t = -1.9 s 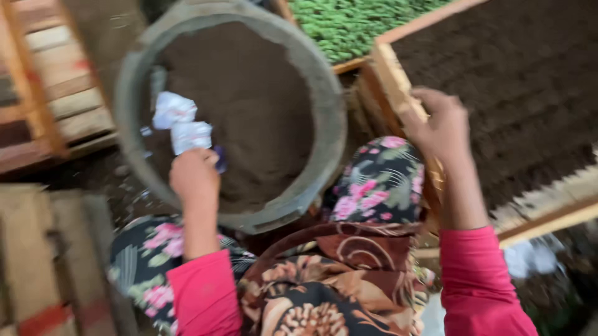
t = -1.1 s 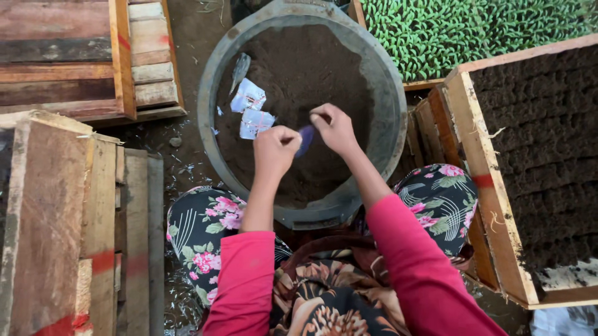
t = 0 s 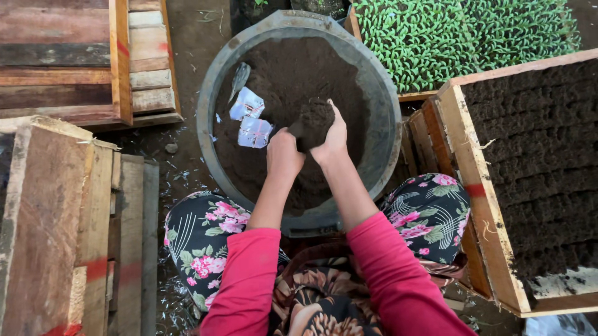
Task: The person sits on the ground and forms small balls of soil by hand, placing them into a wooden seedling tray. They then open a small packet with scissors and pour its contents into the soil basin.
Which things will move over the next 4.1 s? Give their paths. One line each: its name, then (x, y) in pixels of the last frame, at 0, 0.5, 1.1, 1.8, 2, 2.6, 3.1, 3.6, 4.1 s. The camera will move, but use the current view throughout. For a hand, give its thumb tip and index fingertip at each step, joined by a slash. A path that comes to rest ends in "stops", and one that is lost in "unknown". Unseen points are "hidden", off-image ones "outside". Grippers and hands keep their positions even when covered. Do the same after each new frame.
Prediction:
small plastic seedling bag: (295, 136) (295, 143) (301, 146) (297, 146) (297, 147) (338, 157) outside outside outside
left hand: (298, 154)/(289, 134) (297, 151)/(293, 139) (292, 146)/(295, 134) (309, 156)/(310, 140) (304, 156)/(305, 141) (346, 170)/(341, 127) (276, 164)/(271, 157) (279, 164)/(275, 159) (275, 161)/(275, 160)
right hand: (327, 101)/(316, 103) (317, 105)/(305, 105) (309, 152)/(307, 146) (303, 188)/(301, 175) (311, 171)/(308, 164) (341, 165)/(343, 146) outside outside outside

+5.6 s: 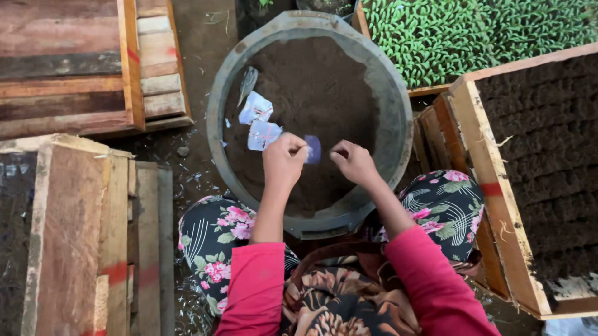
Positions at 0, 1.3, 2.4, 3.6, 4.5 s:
small plastic seedling bag: (311, 149) (304, 150) (307, 153) outside hidden
left hand: (305, 148)/(305, 145) (302, 160)/(299, 146) (303, 160)/(300, 136) (292, 177)/(281, 165) (280, 150)/(273, 160)
right hand: (329, 152)/(331, 147) (332, 111)/(321, 110) (322, 158)/(319, 157) outside unknown

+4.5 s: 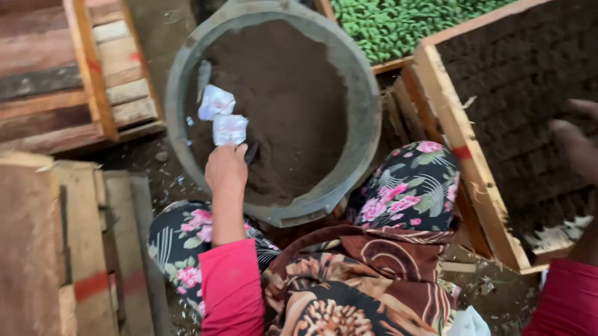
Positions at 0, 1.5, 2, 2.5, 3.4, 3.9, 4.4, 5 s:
small plastic seedling bag: (251, 152) (257, 141) (267, 134) (271, 141) (273, 142) (265, 143) (269, 141) (277, 145)
left hand: (243, 145)/(239, 157) (257, 145)/(258, 142) (267, 146)/(265, 135) (275, 149)/(269, 139) (275, 157)/(265, 128) (280, 154)/(276, 141) (274, 148)/(274, 133) (283, 152)/(280, 149)

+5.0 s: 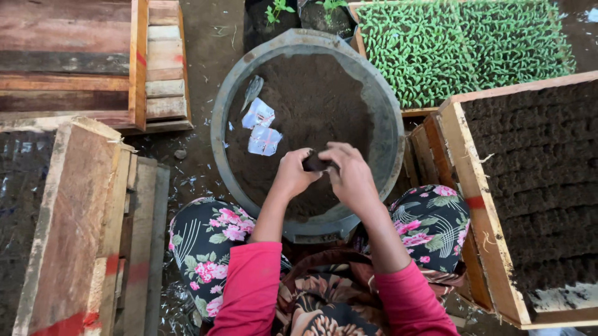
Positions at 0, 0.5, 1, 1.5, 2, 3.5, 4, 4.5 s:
small plastic seedling bag: (315, 162) (366, 177) outside outside outside hidden hidden hidden
stack of lavender plastic bags: (258, 115) (258, 115) (258, 115) (258, 115) (258, 115) (280, 109) (290, 117) (284, 114)
left hand: (318, 170)/(315, 167) (339, 188)/(345, 162) (329, 173)/(326, 156) (326, 173)/(324, 157) (318, 173)/(317, 157) (270, 108)/(267, 100) (290, 112)/(291, 113) (283, 108)/(284, 107)
right hand: (330, 172)/(322, 157) (366, 183)/(366, 166) outside outside outside (291, 105)/(288, 99) (307, 115)/(300, 98) (298, 122)/(301, 110)

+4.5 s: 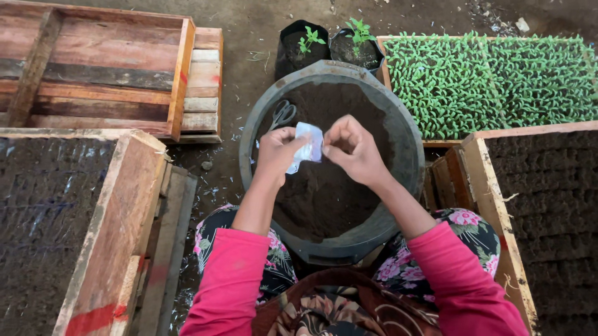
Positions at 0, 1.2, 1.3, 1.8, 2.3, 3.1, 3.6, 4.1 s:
string-tied bundle of plastic bags: (293, 163) (282, 161) (282, 161) (287, 159) stops
stack of lavender plastic bags: (309, 142) (270, 124) (270, 125) (296, 144) (313, 160) (335, 177) (340, 196) (333, 184)
left hand: (309, 136)/(310, 135) (260, 125)/(259, 129) (261, 126)/(261, 131) (289, 144)/(288, 144) (312, 158)/(314, 152) (317, 187)/(314, 140) (340, 200)/(345, 193) (336, 187)/(340, 181)
right hand: (322, 151)/(326, 140) (287, 166)/(288, 158) (285, 155)/(282, 143) (309, 149)/(315, 124) (329, 151)/(329, 137) (346, 167)/(347, 171) (344, 180)/(345, 185) (343, 171)/(336, 163)

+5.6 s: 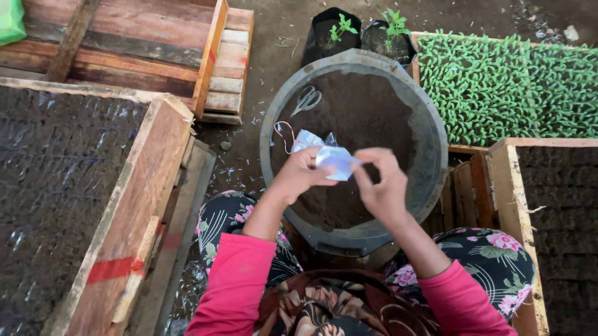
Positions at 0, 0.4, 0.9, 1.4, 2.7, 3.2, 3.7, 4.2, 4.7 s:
stack of lavender plastic bags: (335, 162) (352, 155) (352, 155) (323, 156) (337, 171) (374, 210) (370, 220) (369, 238) (380, 259)
stack of pale blue plastic bags: hidden (298, 159) (288, 121) stops
grey scissors: (306, 100) (306, 100) (306, 100) (306, 100) (393, 165) (408, 215) (403, 224) (403, 263) (406, 281)
left hand: (336, 171)/(338, 153) (296, 165)/(293, 152) (285, 127)/(281, 119) (333, 162)/(327, 146) (340, 174)/(344, 167) (379, 214)/(382, 206) (382, 215)/(381, 213) (383, 233)/(378, 233) (394, 255)/(392, 253)
right hand: (355, 163)/(359, 156) (367, 157)/(379, 142) (365, 155)/(374, 142) (333, 155)/(332, 136) (370, 178)/(377, 173) (386, 218)/(390, 218) (382, 227)/(385, 227) (387, 285)/(403, 268) (395, 303)/(411, 293)

